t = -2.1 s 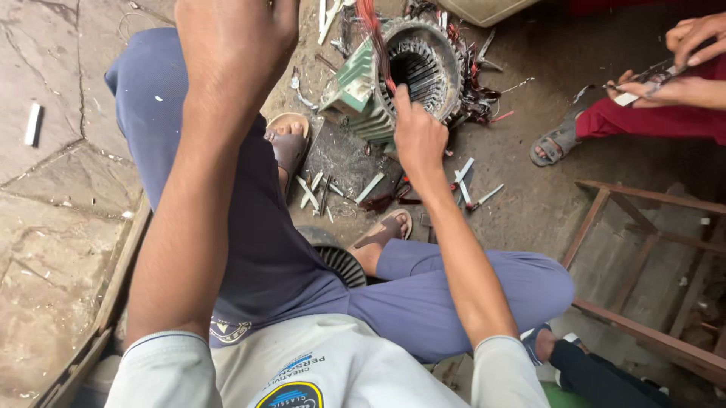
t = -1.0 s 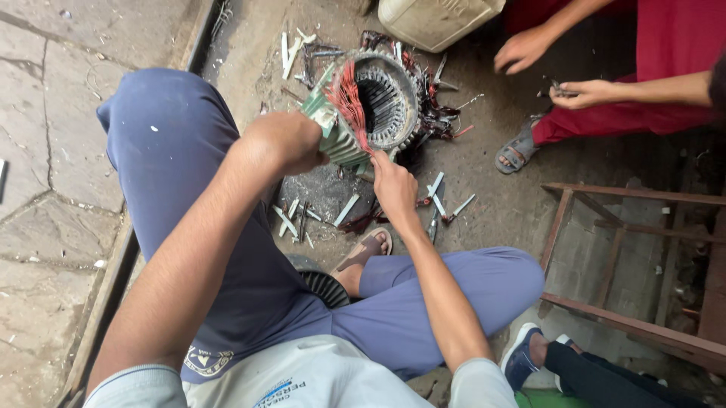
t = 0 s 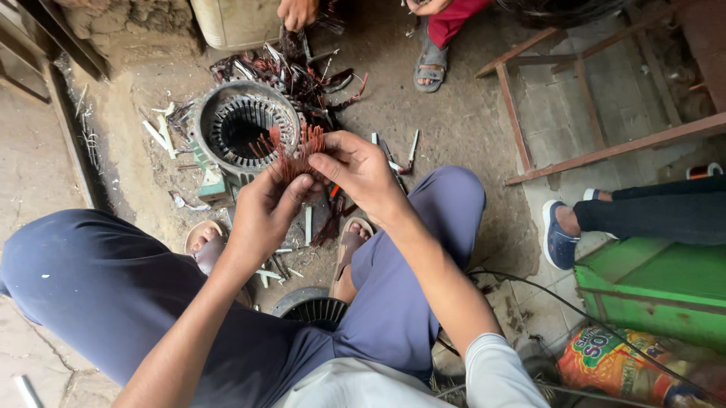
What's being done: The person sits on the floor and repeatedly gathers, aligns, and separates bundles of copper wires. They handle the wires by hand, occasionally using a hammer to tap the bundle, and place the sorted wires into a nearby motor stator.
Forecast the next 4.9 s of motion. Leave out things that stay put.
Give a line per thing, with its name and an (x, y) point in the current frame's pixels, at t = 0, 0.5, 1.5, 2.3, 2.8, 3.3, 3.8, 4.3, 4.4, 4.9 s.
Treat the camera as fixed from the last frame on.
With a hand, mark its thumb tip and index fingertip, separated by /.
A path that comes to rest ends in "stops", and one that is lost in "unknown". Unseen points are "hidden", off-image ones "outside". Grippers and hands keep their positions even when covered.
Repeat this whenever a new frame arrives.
bundle of copper wires: (298, 168) (294, 161) (275, 165) (269, 167) (268, 168) (276, 172) (266, 169) stops
left hand: (306, 179)/(310, 165) (305, 173)/(304, 156) (295, 169)/(290, 154) (291, 174)/(285, 161) (290, 172)/(284, 156) (297, 179)/(291, 168) (287, 170)/(282, 159) (295, 178)/(290, 166) stops
right hand: (322, 161)/(315, 143) (326, 156)/(324, 140) (330, 149)/(330, 143) (312, 160)/(307, 153) (322, 153)/(317, 147) (315, 156)/(308, 146) (329, 145)/(321, 142) (310, 163)/(306, 149) (310, 160)/(307, 153) (320, 151)/(309, 137)

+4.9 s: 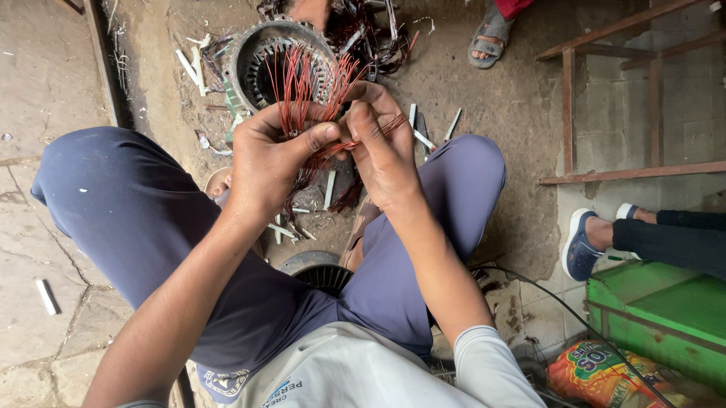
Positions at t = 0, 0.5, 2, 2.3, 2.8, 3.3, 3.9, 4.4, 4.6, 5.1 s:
left hand: (332, 131)/(329, 116) (330, 131)/(325, 120) (334, 137)/(330, 120) (336, 140)/(331, 126) (334, 137)/(331, 125) (333, 134)/(329, 125) (336, 139)/(332, 129) (336, 142)/(332, 129) (336, 141)/(332, 130) (331, 131)/(332, 117)
right hand: (362, 108)/(352, 92) (360, 111)/(355, 104) (381, 98)/(372, 92) (370, 108)/(362, 84) (361, 119)/(360, 105) (361, 117)/(374, 86) (362, 115)/(384, 91) (363, 110)/(388, 87) (364, 109)/(380, 87) (378, 99)/(380, 89)

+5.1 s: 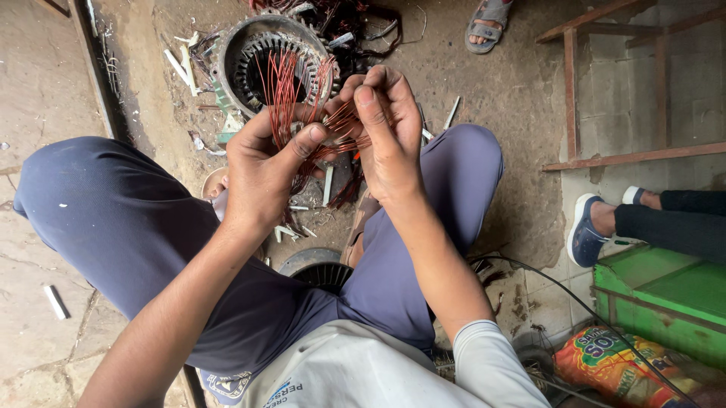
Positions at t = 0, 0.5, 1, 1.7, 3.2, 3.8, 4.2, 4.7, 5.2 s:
bundle of copper wires: (299, 125) (302, 131) (301, 129) (326, 136) (289, 125) (292, 125) (295, 126) stops
left hand: (317, 131)/(318, 115) (324, 141)/(322, 128) (323, 136)/(321, 123) (339, 148)/(335, 136) (309, 127)/(308, 113) (310, 133)/(308, 116) stops
right hand: (365, 94)/(366, 83) (345, 111)/(351, 67) (350, 103)/(369, 97) (357, 88)/(355, 95) (360, 113)/(356, 104) (353, 118)/(347, 108) (352, 119)/(350, 112) (360, 119)/(354, 108) (347, 117)/(344, 112)

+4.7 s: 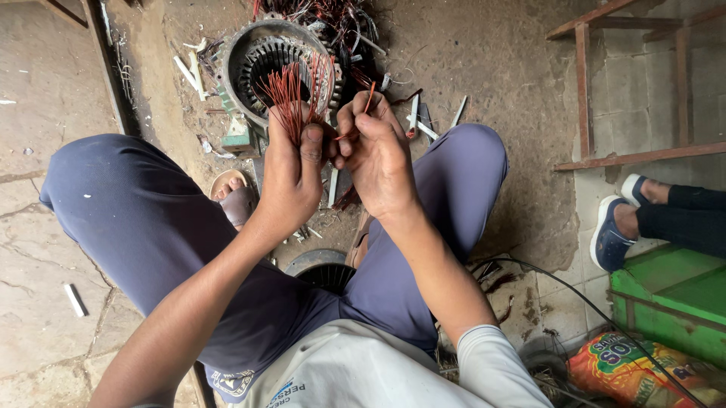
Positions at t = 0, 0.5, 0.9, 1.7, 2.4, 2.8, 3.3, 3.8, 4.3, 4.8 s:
left hand: (313, 128)/(312, 117) (316, 129)/(308, 119) (323, 134)/(319, 121) (319, 130)/(320, 120) (321, 130)/(321, 120) (320, 130)/(322, 122) (310, 122)/(318, 105) (325, 134)/(333, 114) (320, 130)/(323, 116) (320, 131)/(322, 119)
right hand: (361, 116)/(355, 106) (349, 115)/(345, 110) (353, 114)/(344, 101) (365, 113)/(362, 101) (371, 111)/(365, 106) (373, 109)/(352, 101) (413, 105)/(367, 135) (364, 112)/(360, 111) (360, 121)/(353, 113) (353, 124)/(351, 116)

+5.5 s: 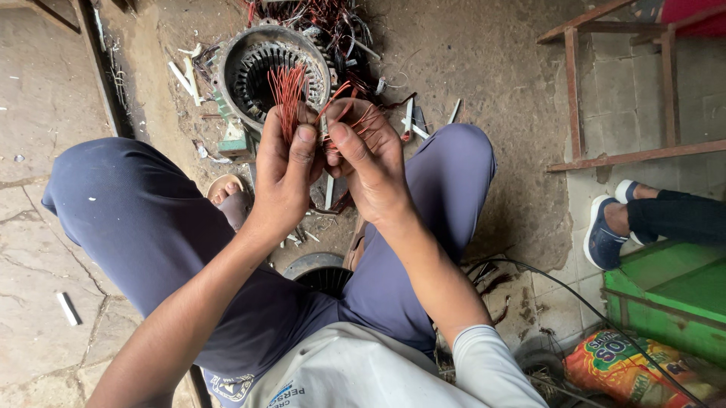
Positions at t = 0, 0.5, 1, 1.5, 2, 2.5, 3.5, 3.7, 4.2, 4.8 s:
bundle of copper wires: (296, 122) (306, 125) (306, 124) (317, 126) (319, 124) (319, 127) (309, 131) (308, 132) (311, 133) (315, 130)
left hand: (309, 129)/(315, 126) (317, 134)/(321, 125) (321, 135)/(322, 121) (327, 136)/(323, 122) (327, 138)/(319, 119) (328, 142)/(317, 127) (315, 136)/(306, 128) (315, 137)/(307, 129) (317, 138)/(308, 131) (314, 132)/(311, 120)
right hand: (344, 123)/(340, 110) (347, 118)/(344, 111) (347, 117)/(342, 105) (353, 112)/(346, 97) (346, 119)/(345, 107) (343, 125)/(345, 103) (343, 126)/(343, 122) (347, 125)/(345, 118) (344, 126)/(337, 116) (362, 111)/(349, 114)

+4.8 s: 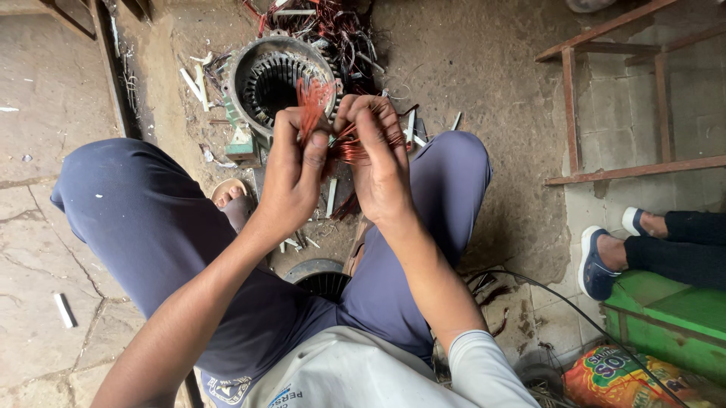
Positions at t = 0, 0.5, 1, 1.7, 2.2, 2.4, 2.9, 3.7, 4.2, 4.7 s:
left hand: (321, 136)/(319, 124) (330, 146)/(327, 134) (330, 147)/(324, 136) (327, 143)/(315, 142) (333, 153)/(322, 146) (331, 152)/(321, 143) (321, 143)/(317, 129) (322, 144)/(320, 129) (319, 148)/(315, 138) (320, 142)/(314, 135)
right hand: (368, 116)/(356, 119) (360, 115)/(340, 92) (346, 120)/(336, 108) (346, 118)/(342, 114) (337, 127)/(334, 117) (342, 126)/(339, 121) (346, 124)/(336, 110) (355, 117)/(348, 115) (342, 128)/(335, 120) (353, 121)/(346, 114)

